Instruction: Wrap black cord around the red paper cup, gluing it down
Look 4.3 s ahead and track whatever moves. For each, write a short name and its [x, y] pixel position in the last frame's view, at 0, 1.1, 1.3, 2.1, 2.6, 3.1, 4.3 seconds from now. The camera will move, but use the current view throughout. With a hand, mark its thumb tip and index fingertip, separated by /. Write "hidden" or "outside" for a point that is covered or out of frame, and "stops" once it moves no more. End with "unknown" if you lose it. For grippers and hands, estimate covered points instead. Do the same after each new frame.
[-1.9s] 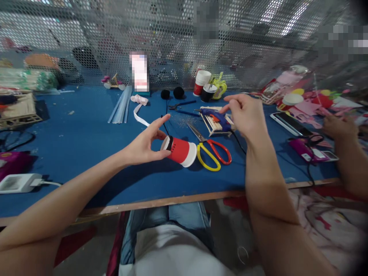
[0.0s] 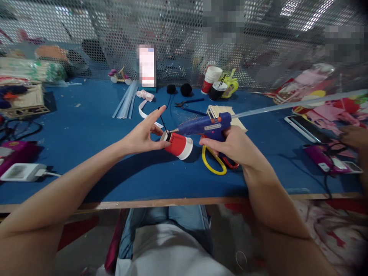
blue hot glue gun: [208, 126] [204, 137] [205, 137] [208, 136] [209, 135] [207, 138] [207, 133]
right hand: [200, 141]/[205, 142] [201, 146]/[201, 149] [201, 146]/[201, 150] [202, 145]/[208, 150] [203, 144]/[209, 150] [203, 147]/[203, 150] [201, 141]/[207, 148]

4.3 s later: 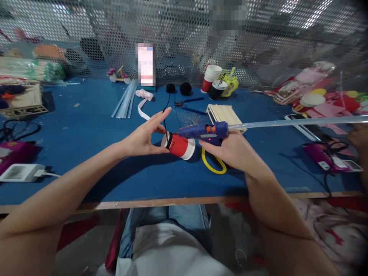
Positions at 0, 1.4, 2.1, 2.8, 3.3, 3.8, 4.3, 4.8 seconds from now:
red paper cup: [180, 146] [180, 146] [183, 154] [184, 153] [185, 153] [185, 155] [184, 154] [182, 158]
blue hot glue gun: [207, 132] [225, 113] [230, 118] stops
black cord: [166, 128] [166, 129] [170, 131] [184, 127] [183, 127] [180, 128] [181, 127] [178, 131]
left hand: [166, 152]/[172, 109] [167, 153]/[172, 109] [171, 159]/[177, 113] [171, 157]/[175, 113] [172, 158]/[177, 115] [172, 160]/[179, 118] [172, 161]/[180, 125] [180, 159]/[177, 132]
right hand: [201, 141]/[207, 147] [226, 117]/[232, 126] [171, 135]/[174, 137] [178, 135]/[186, 139] [177, 133]/[185, 138] [177, 134]/[184, 139] [178, 133]/[187, 139] [176, 138]/[183, 142]

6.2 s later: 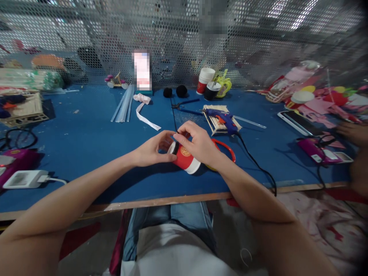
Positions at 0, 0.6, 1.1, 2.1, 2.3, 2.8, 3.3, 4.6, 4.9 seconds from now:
red paper cup: [185, 158] [190, 161] [184, 143] [179, 141] [177, 138] [175, 139] [175, 135] stops
blue hot glue gun: [223, 117] [223, 117] [220, 116] [215, 112] [204, 127] [198, 138] [196, 140] [197, 143] [200, 142]
black cord: [176, 129] [177, 133] [175, 127] [173, 124] [173, 120] stops
left hand: [177, 158]/[178, 139] [179, 164]/[185, 142] [173, 150]/[176, 126] [171, 146]/[170, 125] [169, 144]/[169, 124] [168, 142]/[167, 123] [167, 141]/[167, 121] [167, 142]/[169, 120] [166, 143]/[169, 119]
right hand: [176, 135]/[181, 139] [185, 122]/[187, 130] [227, 121]/[229, 125] [206, 126]/[207, 128] [197, 137]/[196, 140] [193, 145]/[195, 146] [194, 146]/[194, 145] [198, 148]/[195, 147] [198, 146]/[197, 144]

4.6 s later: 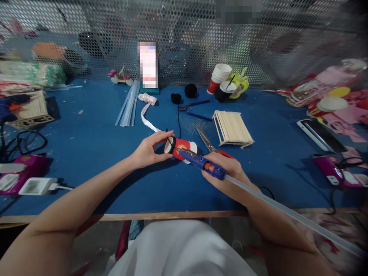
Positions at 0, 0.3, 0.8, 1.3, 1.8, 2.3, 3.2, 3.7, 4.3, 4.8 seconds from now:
blue hot glue gun: [204, 164] [207, 163] [207, 164] [207, 163] [207, 163] [205, 166] [208, 160] [208, 156] [240, 115] [231, 122]
right hand: [205, 168]/[201, 166] [205, 165]/[203, 164] [205, 166]/[203, 166] [205, 165]/[204, 164] [206, 165]/[204, 164] [204, 169]/[202, 168] [204, 163]/[205, 162] [203, 159]/[204, 158] [234, 123]/[240, 132] [231, 123]/[236, 123]

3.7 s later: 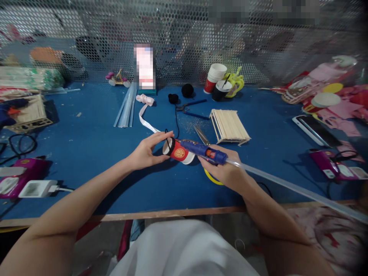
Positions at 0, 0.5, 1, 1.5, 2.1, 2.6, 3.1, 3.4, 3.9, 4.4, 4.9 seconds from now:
red paper cup: [179, 151] [178, 147] [179, 149] [176, 155] [186, 161] [187, 163] [187, 165] [185, 164] [184, 164] [180, 166] [180, 168]
blue hot glue gun: [206, 153] [235, 112] [226, 119] [231, 123] stops
black cord: [178, 133] [178, 129] [178, 130] [177, 126] [180, 134] [180, 135] [180, 134] [179, 134] [179, 136] [176, 138] [174, 139]
left hand: [168, 157]/[173, 132] [168, 153]/[170, 129] [169, 154]/[171, 130] [172, 161]/[177, 133] [176, 166]/[179, 135] [176, 170]/[181, 136] [174, 172]/[181, 138] [172, 170]/[182, 141] [174, 168]/[179, 139] [182, 173]/[178, 139] [184, 177]/[181, 141]
right hand: [201, 157]/[202, 155] [230, 120]/[237, 129] [227, 120]/[232, 121] [169, 148]/[176, 148] [182, 142]/[188, 145] [180, 144]/[185, 148] [181, 145]/[184, 149] [181, 146]/[182, 149] [181, 147]/[185, 151] [177, 153]/[180, 157] [178, 154]/[182, 158]

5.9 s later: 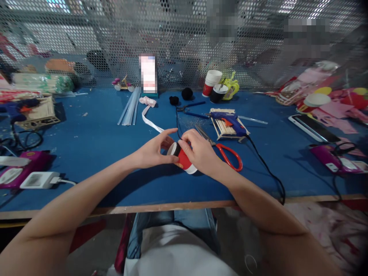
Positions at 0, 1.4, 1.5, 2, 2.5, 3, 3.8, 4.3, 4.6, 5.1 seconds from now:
red paper cup: [183, 159] [183, 147] [184, 147] [186, 145] [180, 145] [180, 145] [180, 142] [180, 146] [182, 145] [183, 147]
blue hot glue gun: [230, 120] [226, 117] [233, 113] [219, 123] [206, 140] [204, 145] [202, 152] [206, 146] [207, 147] [209, 142]
black cord: [178, 133] [173, 128] stops
left hand: [179, 161]/[180, 130] [175, 153]/[177, 132] [176, 154]/[178, 132] [178, 152]/[175, 131] [174, 152]/[173, 130] stops
right hand: [181, 140]/[185, 146] [233, 125]/[234, 121] [234, 125]/[240, 118] [210, 134]/[212, 137] [201, 147]/[201, 149] [201, 151]/[201, 152] [202, 156]/[204, 157] [203, 152]/[203, 151] [203, 154]/[205, 154] [206, 149]/[207, 154]

